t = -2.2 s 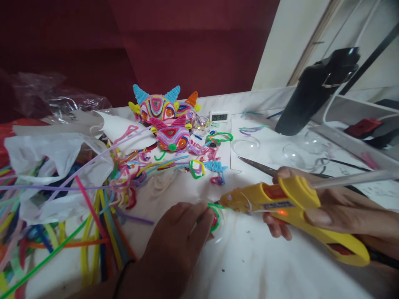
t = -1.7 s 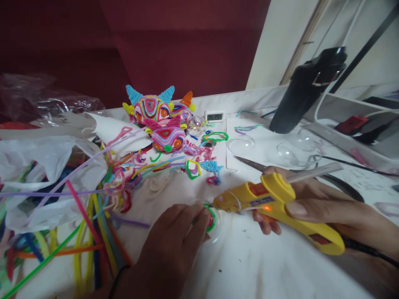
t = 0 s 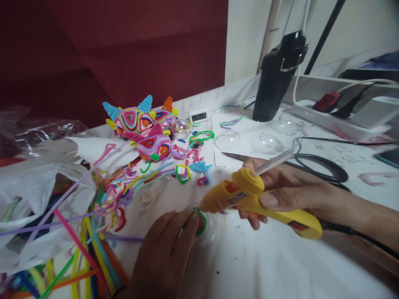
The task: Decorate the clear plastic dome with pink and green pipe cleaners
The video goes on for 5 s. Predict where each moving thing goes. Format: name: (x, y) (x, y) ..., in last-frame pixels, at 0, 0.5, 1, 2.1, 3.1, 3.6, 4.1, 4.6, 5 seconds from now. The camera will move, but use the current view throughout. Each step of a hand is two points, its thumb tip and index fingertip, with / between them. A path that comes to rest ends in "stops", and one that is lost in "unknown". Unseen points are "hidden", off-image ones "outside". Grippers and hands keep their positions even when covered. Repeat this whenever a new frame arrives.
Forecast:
yellow hot glue gun: (247, 195) (250, 197) (256, 203) hidden (246, 180) stops
clear plastic dome with pink coil: (201, 227) (202, 226) (202, 227) (202, 230) (198, 232) (197, 235) (192, 237) (190, 237) (191, 233)
green pipe cleaner: (201, 214) (202, 213) (202, 212) (205, 211) (200, 218) (201, 226) (198, 223) (196, 234) (196, 231)
left hand: (182, 237)/(198, 219) (186, 237)/(198, 219) (185, 238)/(199, 220) (183, 237)/(199, 221) (187, 240)/(199, 221) (188, 245)/(200, 223) (186, 239)/(195, 221) (194, 254)/(193, 209) (196, 255)/(191, 216)
right hand: (265, 205)/(253, 187) (270, 206)/(258, 186) (276, 208)/(263, 187) unknown

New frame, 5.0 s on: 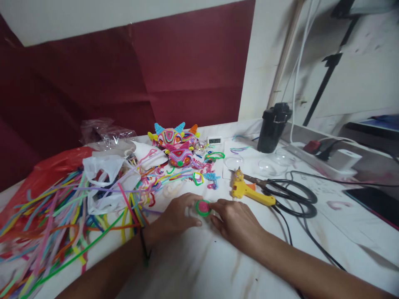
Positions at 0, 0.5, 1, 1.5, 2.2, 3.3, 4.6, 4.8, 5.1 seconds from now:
clear plastic dome with pink coil: (203, 211) (210, 208) (210, 208) (211, 207) (209, 208) (209, 208) stops
green pipe cleaner: (206, 210) (214, 206) (215, 204) (217, 207) (215, 207) (216, 197) (207, 198) stops
left hand: (204, 224)/(203, 201) (216, 229)/(211, 200) (219, 227)/(212, 200) (208, 211)/(213, 200) (206, 207)/(210, 198) (204, 207)/(210, 203) stops
right hand: (213, 215)/(210, 216) (222, 213)/(213, 211) (221, 213)/(217, 213) (218, 213)/(214, 216) (214, 213)/(215, 216) (247, 191)/(242, 190) (246, 191)/(240, 192) (241, 193)/(236, 194) (239, 190)/(234, 193)

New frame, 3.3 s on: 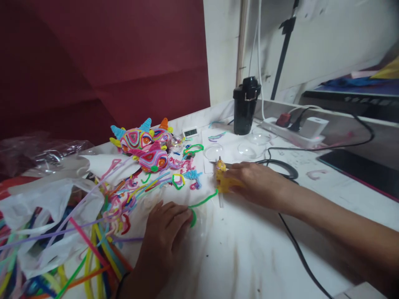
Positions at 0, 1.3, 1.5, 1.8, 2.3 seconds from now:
yellow hot glue gun: (226, 180) (231, 193) (228, 196) (224, 196) hidden
green pipe cleaner: (198, 205) (189, 210) stops
right hand: (232, 187)/(227, 186) (229, 196)/(223, 196) (223, 199)/(219, 200) (221, 197)/(216, 199) unknown

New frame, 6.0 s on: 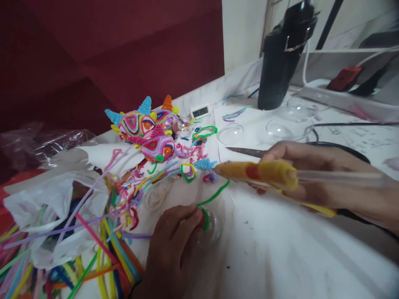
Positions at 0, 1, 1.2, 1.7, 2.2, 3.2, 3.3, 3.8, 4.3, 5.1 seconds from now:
yellow hot glue gun: (271, 177) (257, 177) stops
clear plastic dome with pink coil: (206, 225) (203, 232) (202, 232) (200, 233) (199, 235) (206, 242) (207, 241) stops
green pipe cleaner: (206, 203) (203, 215) (203, 218) (204, 220) (203, 226) (212, 230) (212, 230) (212, 229) (214, 229) (213, 233)
left hand: (196, 228)/(204, 215) (198, 231)/(205, 220) (198, 231)/(204, 221) (197, 232)/(205, 222) (202, 242)/(206, 224) (210, 250)/(213, 236) (211, 245)/(213, 234) (207, 246)/(217, 236) (207, 243)/(216, 236) (206, 243)/(218, 229)
right hand: (277, 173)/(264, 177) (222, 219)/(214, 220) (222, 225)/(217, 228) (217, 233)/(216, 246) (216, 243)/(213, 249) (228, 237)/(219, 245) (228, 237)/(219, 244) (227, 239)/(218, 246) (224, 241)/(225, 254) (228, 254)/(221, 264)

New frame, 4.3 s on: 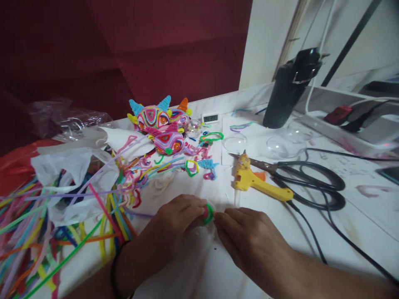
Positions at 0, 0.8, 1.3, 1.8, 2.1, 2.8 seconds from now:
yellow hot glue gun: (252, 180) (252, 180) (252, 180) (245, 177) (255, 172) (259, 202)
clear plastic dome with pink coil: (206, 218) (206, 218) (203, 216) (201, 214) (200, 216) (199, 212)
green pipe cleaner: (210, 213) (209, 216) (203, 211) (208, 202) (206, 202) (202, 202)
left hand: (203, 222)/(212, 217) (204, 220)/(214, 213) (197, 210)/(209, 204) (198, 211)/(208, 198) (194, 212)/(204, 190) (195, 211)/(201, 187)
right hand: (218, 222)/(215, 234) (219, 233)/(212, 241) (224, 213)/(219, 218) (257, 185)/(248, 177) (262, 181)/(256, 168) (266, 207)/(248, 206)

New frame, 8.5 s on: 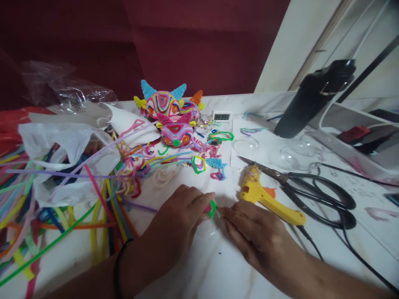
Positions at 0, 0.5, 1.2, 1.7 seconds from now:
clear plastic dome with pink coil: (209, 216) (211, 215) (215, 217) (219, 216)
green pipe cleaner: (214, 208) (213, 210) (221, 212) (224, 210)
left hand: (207, 213)/(218, 197) (207, 213)/(219, 207) (217, 223)/(223, 206) (220, 217)/(226, 215)
right hand: (229, 220)/(219, 226) (226, 229)/(214, 233) (234, 219)/(226, 230) (235, 219)/(224, 227)

